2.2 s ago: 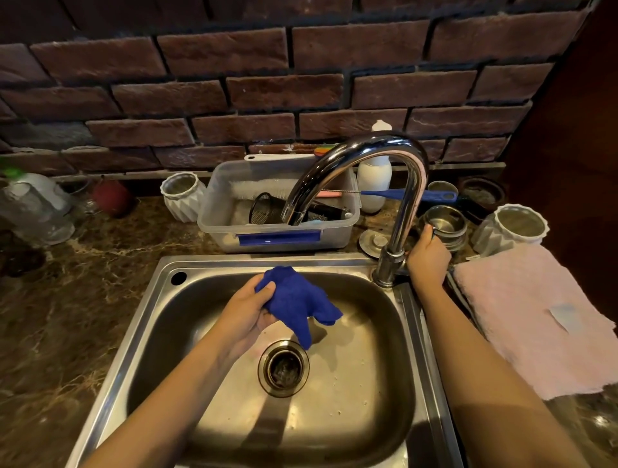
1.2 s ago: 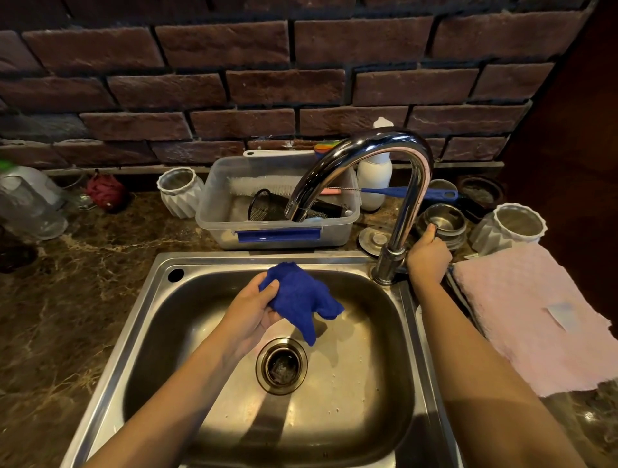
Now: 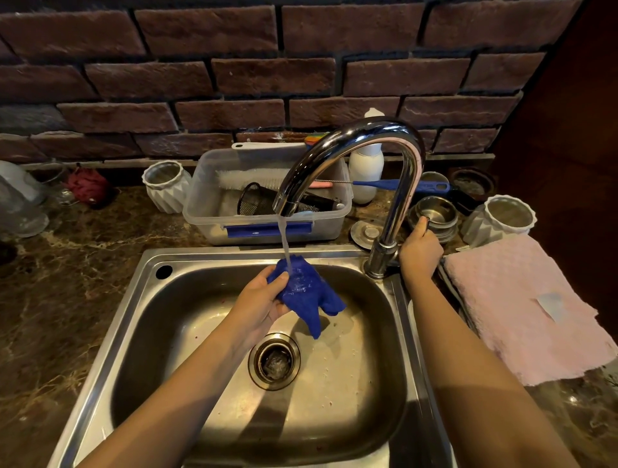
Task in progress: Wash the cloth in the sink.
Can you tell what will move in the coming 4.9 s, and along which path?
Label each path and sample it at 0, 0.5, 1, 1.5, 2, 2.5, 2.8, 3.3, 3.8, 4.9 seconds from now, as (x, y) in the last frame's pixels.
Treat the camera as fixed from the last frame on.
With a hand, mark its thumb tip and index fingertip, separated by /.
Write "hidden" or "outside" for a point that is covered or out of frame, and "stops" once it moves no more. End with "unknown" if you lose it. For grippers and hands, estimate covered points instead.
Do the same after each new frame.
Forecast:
blue cloth: (304, 290) (304, 307) (281, 325) (292, 312) (289, 307) (292, 310) (290, 302) (298, 292) (289, 283) (283, 306)
left hand: (290, 275)/(292, 260) (305, 280)/(308, 268) (281, 258)/(296, 270) (290, 256)/(303, 269) (289, 252)/(300, 267) (286, 261)/(300, 272) (282, 275)/(288, 267) (275, 280)/(276, 282) (260, 261)/(267, 260) (289, 251)/(299, 267)
right hand: (428, 219)/(409, 241) (325, 266)/(311, 278) (278, 255)/(279, 273) (313, 243)/(297, 268) (311, 242)/(299, 266) (306, 241)/(301, 264) (297, 280)/(297, 266) (319, 259)/(307, 257) (311, 240)/(307, 240) (287, 263)/(280, 287)

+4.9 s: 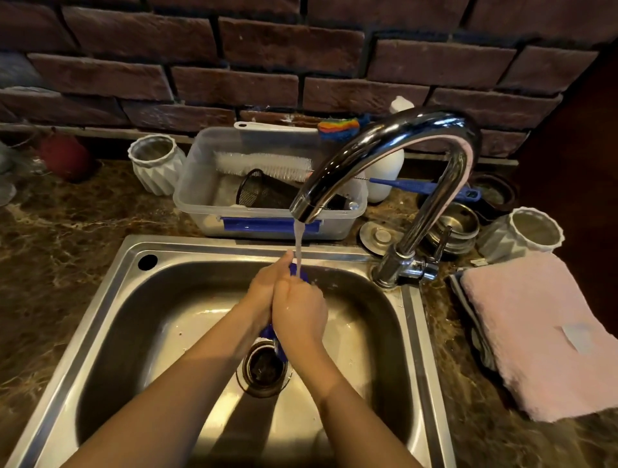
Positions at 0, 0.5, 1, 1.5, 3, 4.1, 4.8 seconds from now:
blue cloth: (282, 314) (277, 339) (296, 310) (295, 298) (291, 313) (298, 311) (297, 308)
left hand: (293, 251)/(303, 271) (293, 258)/(303, 273) (287, 255)/(300, 270) (286, 277)/(279, 274) (285, 275)/(299, 288) (303, 260)/(310, 274) (306, 259)/(309, 272)
right hand: (290, 266)/(279, 291) (294, 263)/(283, 287) (322, 267)/(320, 272) (313, 295)/(310, 277) (298, 284)/(299, 283) (306, 270)/(307, 284) (311, 275)/(312, 285)

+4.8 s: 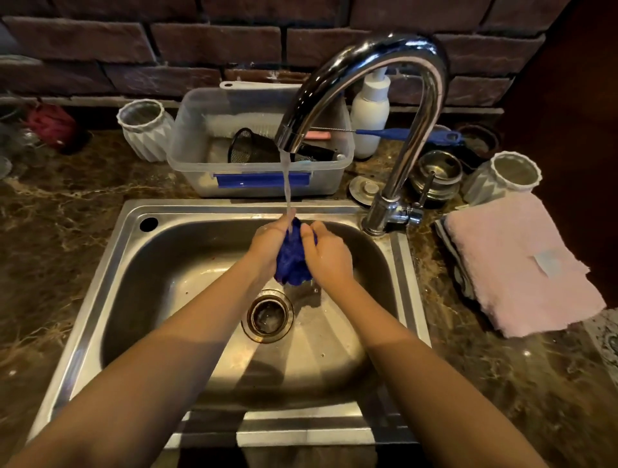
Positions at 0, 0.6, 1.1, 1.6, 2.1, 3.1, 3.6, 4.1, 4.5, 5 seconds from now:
blue cloth: (293, 256) (282, 285) (294, 280) (295, 284) (292, 278) (289, 279) (287, 279) (297, 278) (283, 265) (289, 272)
left hand: (298, 209)/(302, 223) (293, 245)/(300, 257) (301, 242)/(308, 250) (294, 246)/(303, 258) (297, 238)/(306, 249) (279, 243)/(295, 255) (285, 239)/(303, 256) (289, 271)/(296, 256) (273, 235)/(280, 238) (291, 237)/(293, 244)
right hand: (304, 223)/(305, 235) (288, 243)/(285, 263) (313, 228)/(302, 243) (312, 230)/(301, 248) (312, 231)/(303, 251) (315, 256)/(312, 264) (307, 251)/(303, 249) (317, 236)/(310, 233) (279, 263)/(292, 238) (281, 258)/(299, 241)

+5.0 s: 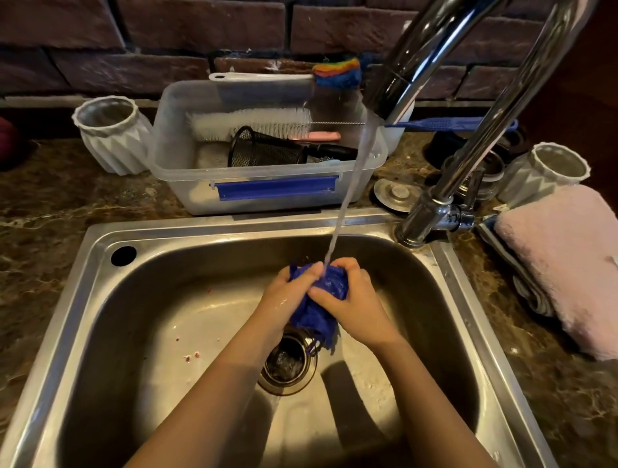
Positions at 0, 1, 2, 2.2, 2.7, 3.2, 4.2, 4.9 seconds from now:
blue cloth: (318, 303) (314, 312) (327, 324) (322, 309) (333, 314) (312, 308) stops
left hand: (318, 258)/(316, 266) (306, 266)/(322, 281) (319, 272)/(333, 287) (315, 268)/(329, 283) (325, 287)/(332, 286) (293, 264)/(300, 276) (316, 280)/(329, 291) (302, 275)/(318, 300)
right hand: (309, 287)/(327, 261) (336, 264)/(327, 281) (341, 257)/(327, 283) (344, 266)/(329, 282) (341, 270)/(331, 282) (316, 289)/(316, 281) (323, 256)/(318, 274) (321, 274)/(315, 279)

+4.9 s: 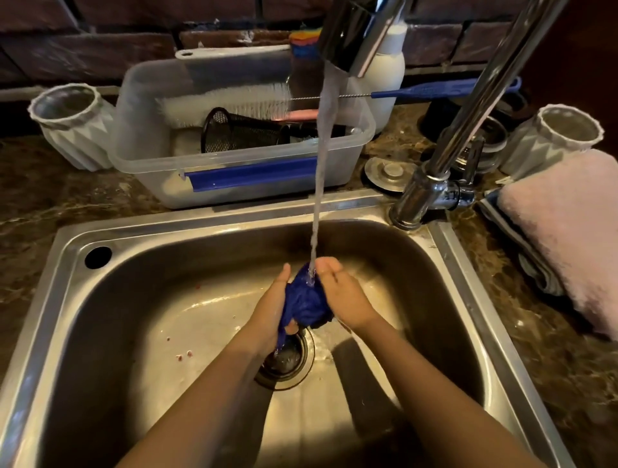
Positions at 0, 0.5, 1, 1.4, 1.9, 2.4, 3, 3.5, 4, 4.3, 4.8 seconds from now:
blue cloth: (304, 300) (297, 310) (280, 305) (308, 303) (305, 299) (308, 299) (311, 297) (291, 302) (287, 283) (305, 303) (323, 297)
left hand: (292, 265)/(310, 291) (303, 271)/(317, 283) (292, 267)/(310, 278) (292, 261)/(308, 272) (298, 259)/(310, 266) (303, 261)/(318, 269) (304, 259)/(321, 268) (305, 261)/(317, 274) (306, 250)/(322, 264) (308, 255)/(319, 264) (321, 257)/(335, 272)
right hand: (312, 263)/(307, 268) (297, 253)/(302, 265) (281, 251)/(281, 277) (321, 256)/(320, 274) (324, 248)/(315, 270) (328, 225)/(316, 255) (331, 224)/(317, 249) (299, 250)/(299, 267) (300, 241)/(301, 255) (319, 250)/(314, 277) (334, 238)/(324, 265)

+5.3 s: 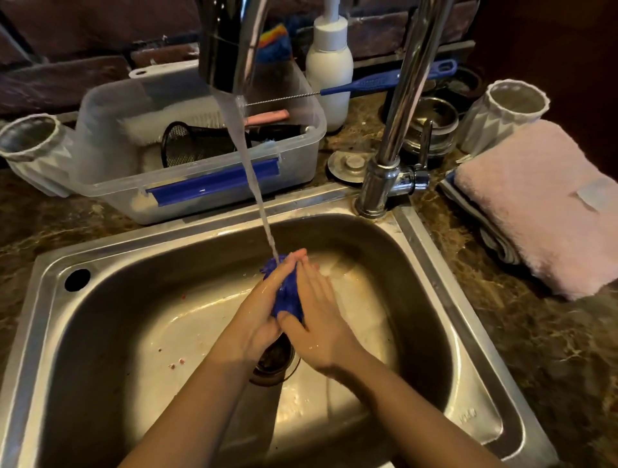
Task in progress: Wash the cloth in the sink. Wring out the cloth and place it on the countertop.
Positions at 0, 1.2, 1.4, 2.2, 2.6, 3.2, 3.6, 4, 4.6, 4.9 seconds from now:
blue cloth: (286, 290) (295, 295) (295, 288) (249, 371) (232, 446) outside (141, 433) outside (156, 371) (157, 368)
left hand: (294, 260)/(306, 252) (282, 264)/(298, 273) (283, 256)/(297, 266) (246, 315)/(274, 323) (215, 429)/(216, 412) outside (31, 336)/(54, 286) (41, 312)/(97, 355) (133, 335)/(165, 333) (95, 324)/(141, 340)
right hand: (281, 304)/(293, 252) (419, 153)/(422, 118) (417, 151)/(421, 114) (271, 321)/(266, 329) (244, 351)/(224, 344) (96, 374)/(97, 318) (124, 414)/(108, 339) (144, 371)/(144, 388) (72, 442)/(101, 323) (141, 332)/(178, 336)

